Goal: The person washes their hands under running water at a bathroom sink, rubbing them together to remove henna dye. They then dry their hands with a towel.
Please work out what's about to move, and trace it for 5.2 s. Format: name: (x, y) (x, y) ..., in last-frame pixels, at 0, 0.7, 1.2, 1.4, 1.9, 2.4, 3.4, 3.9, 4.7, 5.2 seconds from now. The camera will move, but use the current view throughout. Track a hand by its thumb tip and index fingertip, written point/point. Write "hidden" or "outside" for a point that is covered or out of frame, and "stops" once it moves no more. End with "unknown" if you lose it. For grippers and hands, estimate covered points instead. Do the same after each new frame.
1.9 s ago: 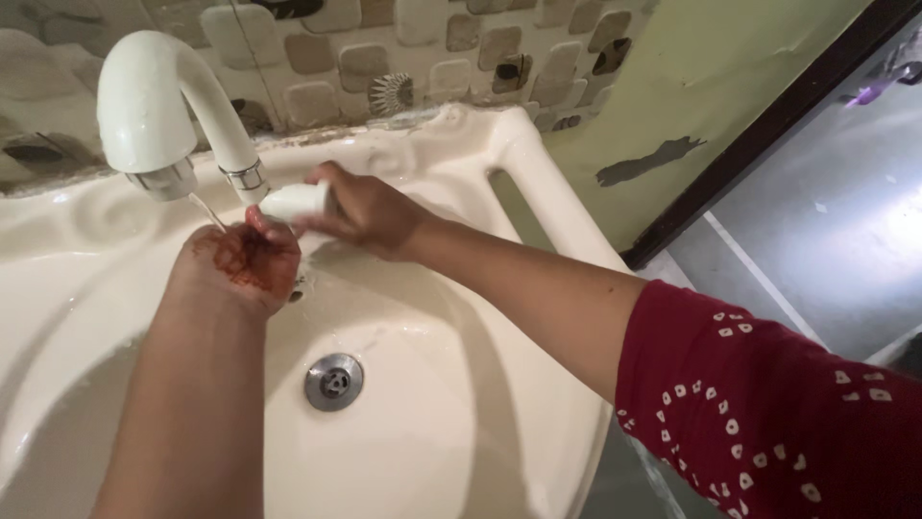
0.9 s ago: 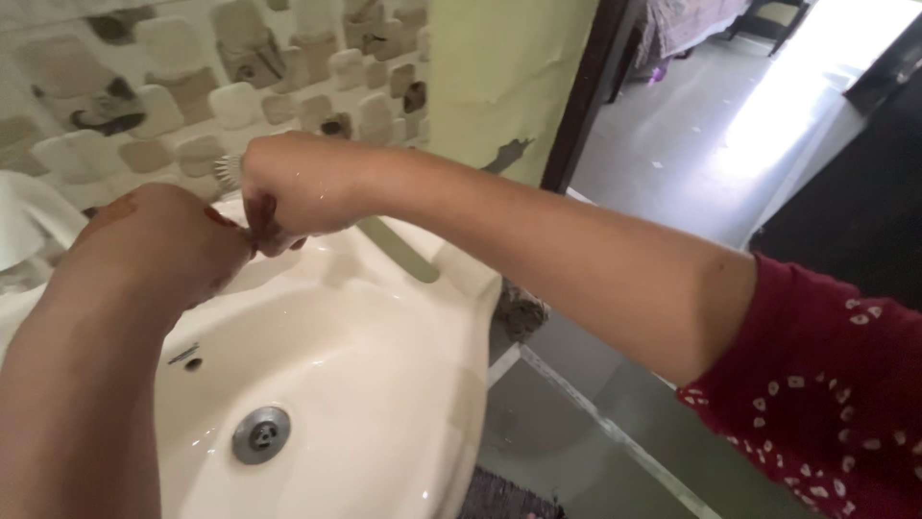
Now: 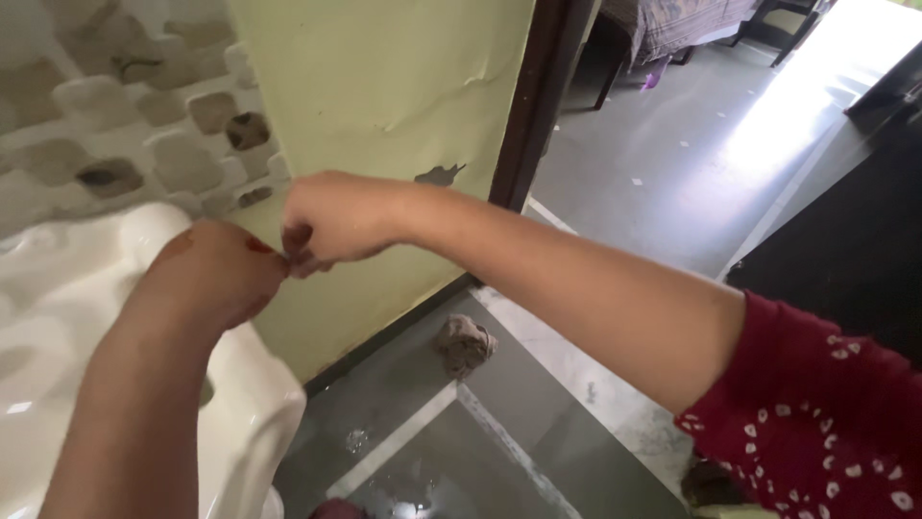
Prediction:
grey-brown woven cloth with maroon stripe: (465, 346) (465, 346) (465, 346) (465, 346) (465, 346) (465, 346) (461, 354) (461, 347) (531, 281) (559, 186)
left hand: (277, 273)/(258, 284) (397, 183)/(382, 188) (430, 156)/(418, 166) (441, 156)/(429, 168) (467, 151)/(448, 159) (463, 206)/(457, 212) (452, 357)/(449, 321) (448, 338)/(443, 332) (524, 245)/(519, 257) (559, 84)/(565, 95)
right hand: (300, 274)/(302, 267) (413, 184)/(411, 185) (446, 155)/(446, 159) (456, 153)/(456, 155) (476, 152)/(479, 155) (469, 209)/(470, 208) (470, 352)/(469, 319) (471, 326)/(477, 321) (568, 233)/(583, 242) (611, 144)/(597, 146)

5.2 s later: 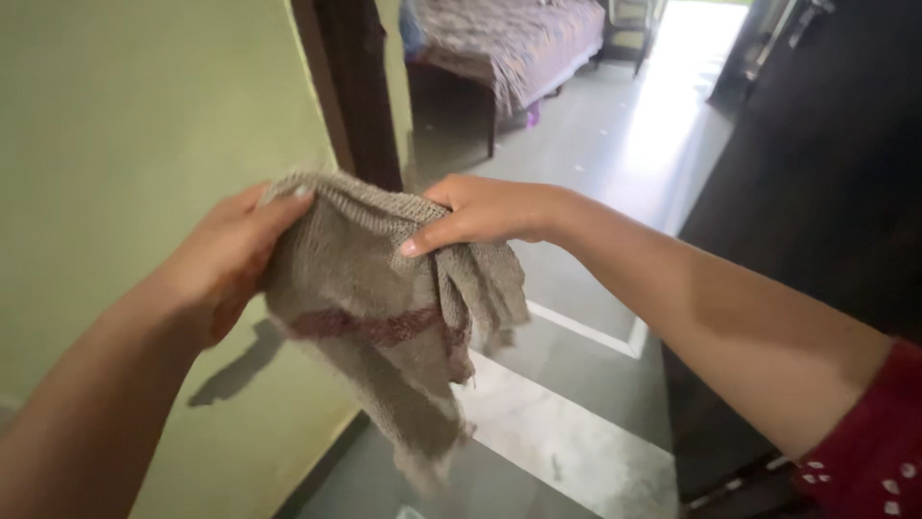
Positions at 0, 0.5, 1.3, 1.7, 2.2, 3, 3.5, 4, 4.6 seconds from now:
grey-brown woven cloth with maroon stripe: (389, 303) (17, 199) hidden hidden outside hidden hidden hidden hidden
left hand: (307, 197)/(336, 203) outside unknown
right hand: (411, 255)/(409, 250) (138, 140)/outside unknown

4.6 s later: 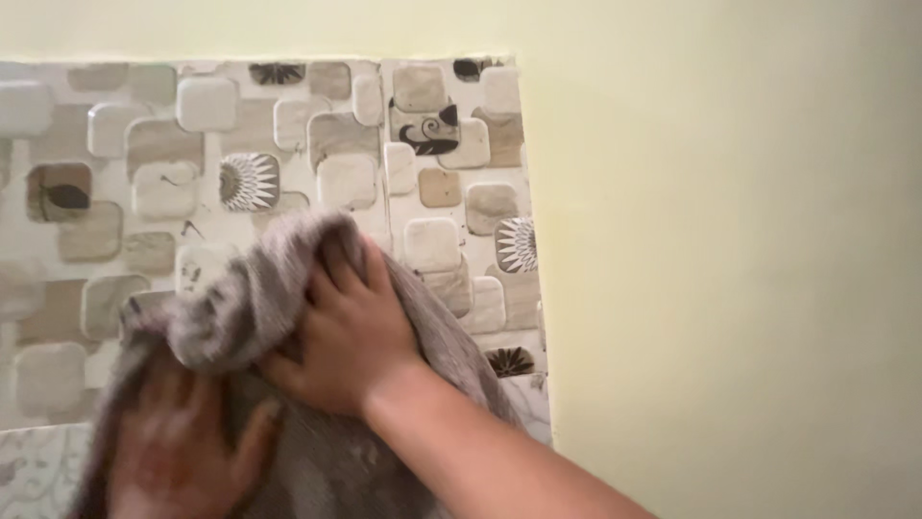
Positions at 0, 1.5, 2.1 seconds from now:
grey-brown woven cloth with maroon stripe: (281, 389) (23, 241) outside
left hand: (277, 400)/(210, 317) (13, 173)/outside outside
right hand: (263, 360)/(279, 255) (10, 112)/(105, 45) outside

